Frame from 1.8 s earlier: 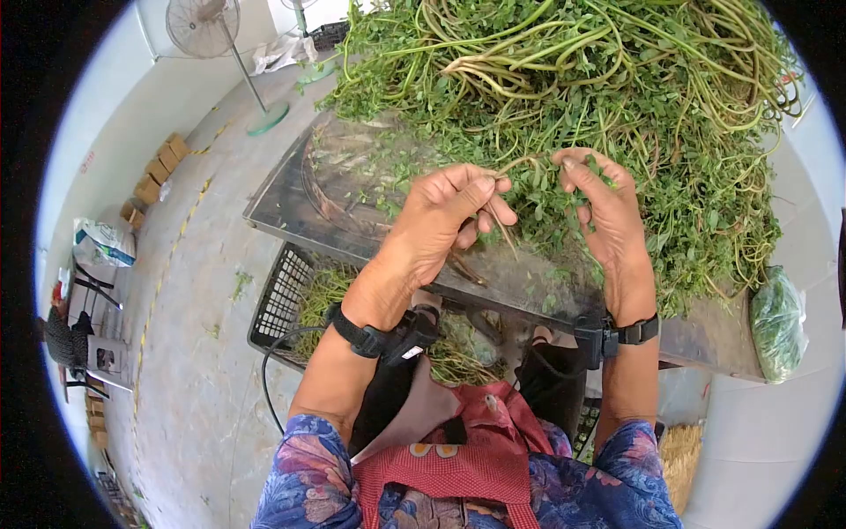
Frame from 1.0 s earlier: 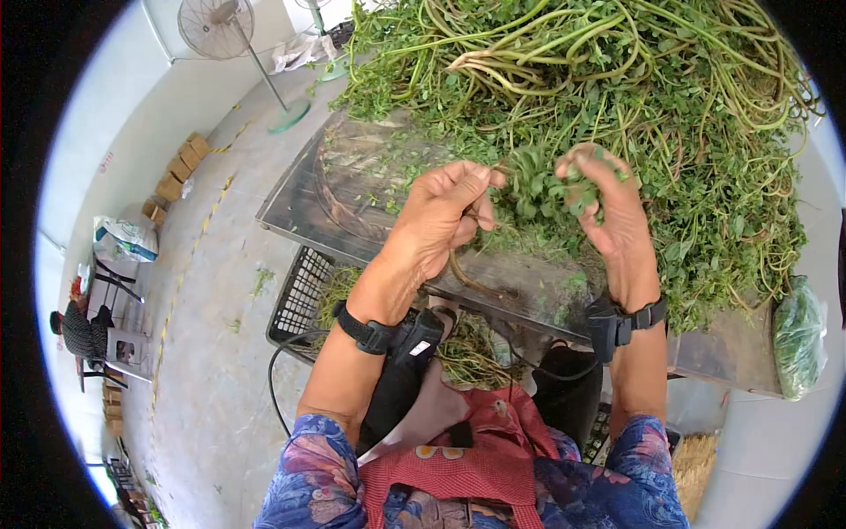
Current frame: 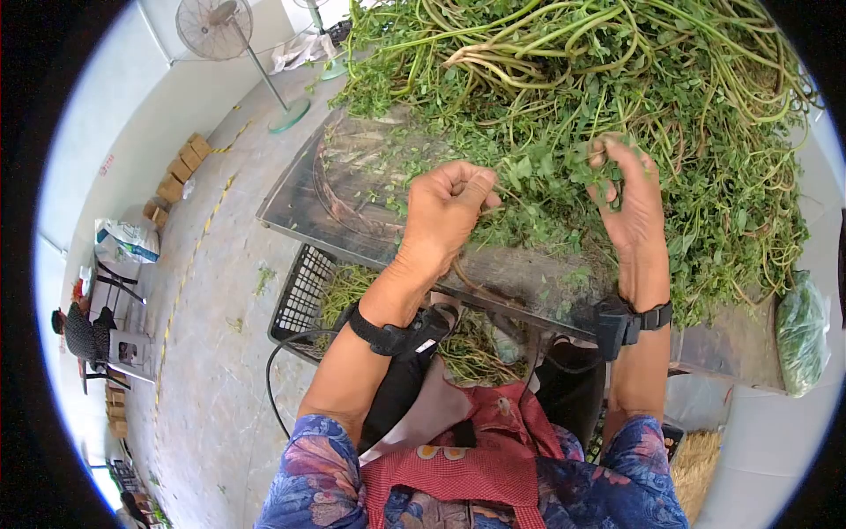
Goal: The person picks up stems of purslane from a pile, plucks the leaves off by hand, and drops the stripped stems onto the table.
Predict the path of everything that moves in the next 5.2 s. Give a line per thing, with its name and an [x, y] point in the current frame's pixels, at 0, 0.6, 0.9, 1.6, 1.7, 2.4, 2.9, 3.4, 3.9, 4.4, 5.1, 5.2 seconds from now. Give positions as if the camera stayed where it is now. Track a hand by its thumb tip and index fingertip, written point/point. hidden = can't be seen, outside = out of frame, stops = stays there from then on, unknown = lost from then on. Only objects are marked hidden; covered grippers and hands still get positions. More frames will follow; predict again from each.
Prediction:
brownish purslane stem: [465, 218] [473, 217] [461, 218] [467, 221] [469, 223] [474, 228] [433, 263] [448, 263] [446, 266] [436, 270] [430, 257] [432, 261]
handful of purslane leaves: [601, 179] [544, 201] [606, 164] [545, 193] [539, 212] [542, 183] [686, 205] [604, 229] [659, 240] [670, 446] hidden hidden
left hand: [496, 175]/[496, 187] [505, 189]/[504, 199] [489, 172]/[492, 185] [501, 182]/[504, 191] [502, 180]/[504, 191] [500, 182]/[496, 196] [445, 151]/[460, 176] [459, 164]/[446, 196] [454, 162]/[463, 204] [443, 159]/[471, 201] [432, 157]/[459, 194] [435, 158]/[462, 196]
right hand: [602, 141]/[597, 149] [525, 200]/[516, 175] [629, 132]/[620, 128] [508, 195]/[515, 195] [533, 163]/[531, 174] [527, 175]/[532, 176] [710, 160]/[702, 171] [580, 226]/[592, 209] [679, 199]/[675, 192] [709, 433]/[717, 414] [589, 200]/[582, 189] [576, 183]/[575, 169]

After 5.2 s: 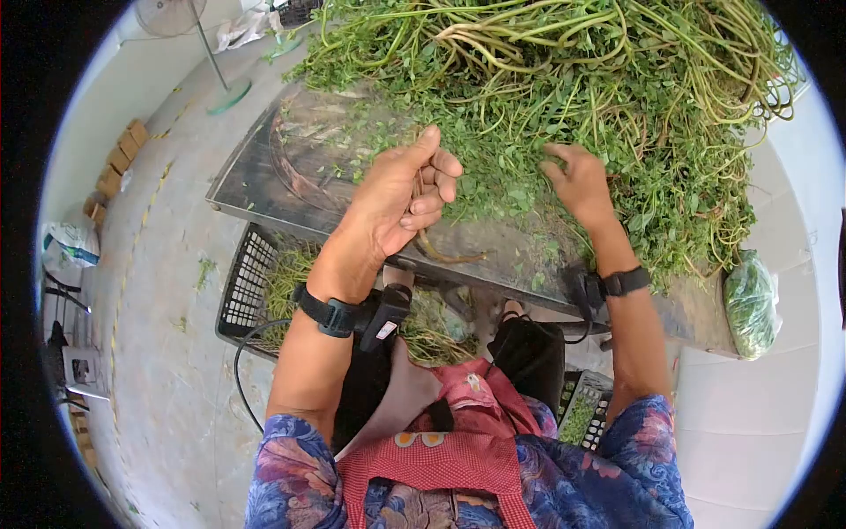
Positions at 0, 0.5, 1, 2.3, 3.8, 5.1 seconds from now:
brownish purslane stem: [422, 235] [424, 234] [425, 235] [434, 240] [417, 212] [416, 216]
left hand: [428, 130]/[455, 170] [428, 130]/[453, 170] [430, 132]/[454, 171] [430, 135]/[469, 168] [459, 152]/[456, 139] [449, 142]/[448, 136]
right hand: [548, 163]/[547, 150] [549, 136]/[539, 130] [507, 108]/[511, 119] [565, 199]/[562, 192] [539, 126]/[529, 124] [544, 284]/[541, 278]

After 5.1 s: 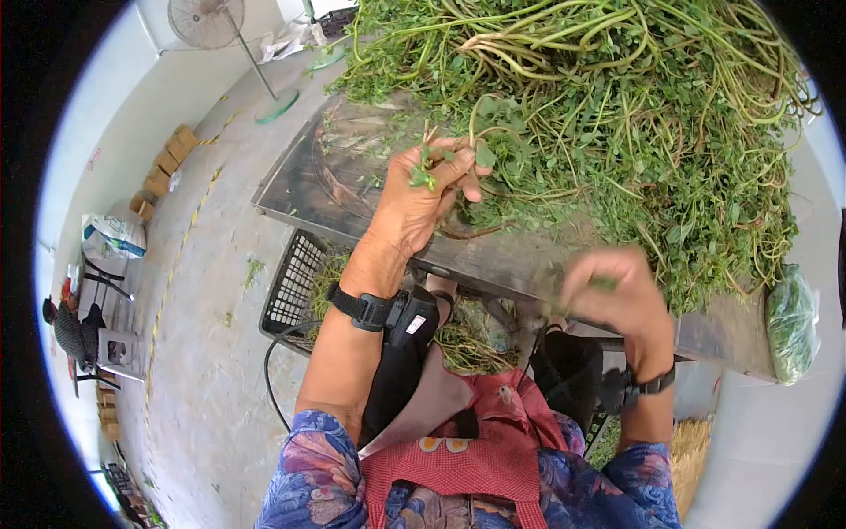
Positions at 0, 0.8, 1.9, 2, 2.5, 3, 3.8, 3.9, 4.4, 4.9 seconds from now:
brownish purslane stem: [443, 225] [459, 221] [457, 228] [459, 230] [463, 231] [456, 226] [462, 233] stops
green purslane stem: [475, 135] [515, 148] [491, 144] [492, 146] [482, 147] [462, 147] [497, 148] [496, 145] [504, 143] [504, 173]
small bunch of purslane leaves: hidden hidden hidden hidden [568, 175] [553, 189] [527, 211] [526, 210] [552, 192] [531, 197]
left hand: [473, 153]/[474, 147] [506, 178]/[509, 166] [483, 155]/[496, 161] [488, 154]/[499, 164] [478, 143]/[480, 164] [458, 134]/[465, 154] [493, 160]/[498, 171] [493, 163]/[496, 171] [500, 161]/[502, 168] [512, 170]/[515, 178]
right hand: [566, 297]/[564, 290] [517, 174]/[519, 196] [518, 147]/[509, 146] [514, 151]/[508, 145] [560, 131]/[553, 138] [484, 211]/[476, 202] [508, 148]/[503, 164] [502, 156]/[505, 165] [540, 133]/[527, 134] [518, 152]/[515, 157]

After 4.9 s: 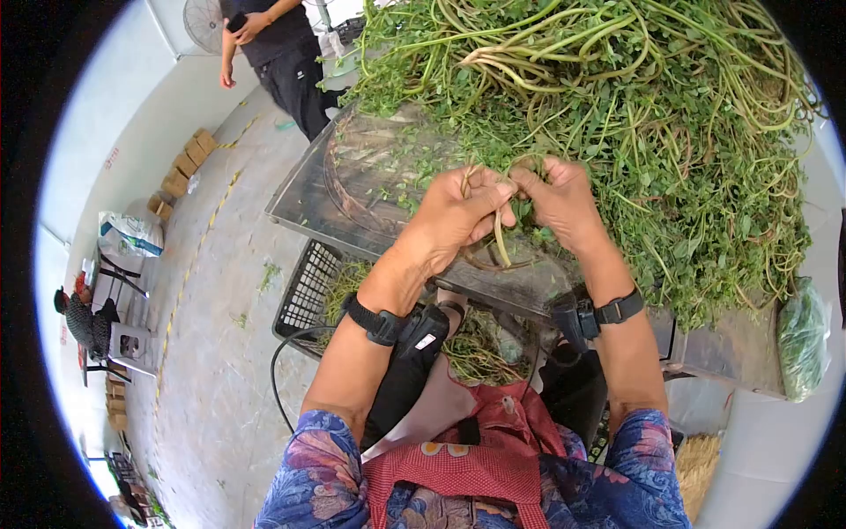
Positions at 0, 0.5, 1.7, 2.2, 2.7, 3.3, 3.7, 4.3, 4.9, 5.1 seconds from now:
brownish purslane stem: [465, 253] [459, 251] [464, 251] [469, 255] [435, 259] [434, 259] [441, 249] [434, 251] [443, 251] [436, 236]
green purslane stem: [504, 188] [486, 169] [490, 163] [494, 168] [438, 176] [418, 184] [431, 191] [411, 188] [421, 187] [407, 183]
long pale purslane stem: hidden hidden hidden hidden [500, 208] [469, 183] [449, 167] [425, 195] [437, 190] [427, 164]
small bunch of purslane leaves: [531, 212] [583, 185] [574, 184] [566, 161] [605, 174] [575, 183] [534, 198] [563, 199] [512, 238] [535, 217]
left hand: [510, 186]/[514, 193] [490, 176]/[490, 185] [488, 170]/[492, 177] [501, 168]/[506, 177] [434, 155]/[448, 173] [436, 157]/[419, 196] [442, 152]/[472, 156] [423, 156]/[432, 165] [432, 155]/[446, 164] [411, 138]/[444, 145]
right hand: [518, 166]/[516, 172] [582, 132]/[572, 145] [546, 153]/[534, 152] [549, 143]/[552, 145] [613, 137]/[616, 148] [548, 200]/[554, 189] [502, 211]/[513, 204] [540, 162]/[544, 166] [483, 242]/[484, 227] [508, 214]/[512, 206]

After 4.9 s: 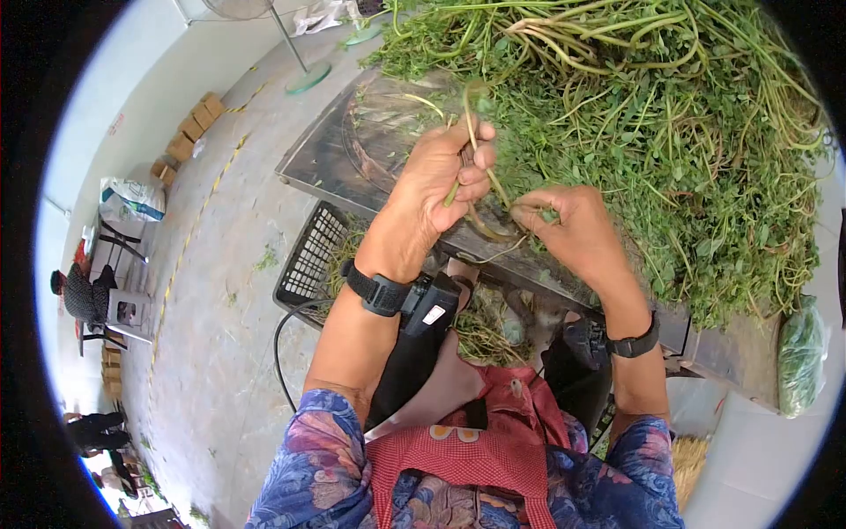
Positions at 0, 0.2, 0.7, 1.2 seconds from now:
brownish purslane stem: [476, 222] [471, 206] [469, 227] [478, 246]
green purslane stem: [457, 152] [444, 146] [459, 136] [479, 141]
long pale purslane stem: [480, 156] [473, 127] [475, 149] [496, 154]
small bunch of purslane leaves: [549, 216] [575, 197] [619, 285] [635, 185]
left hand: [472, 120]/[487, 131] [452, 99]/[488, 110] [480, 108]/[485, 146] [501, 125]/[497, 166]
right hand: [518, 216]/[520, 201] [547, 190]/[551, 182] [610, 239]/[604, 231] [646, 126]/[621, 125]

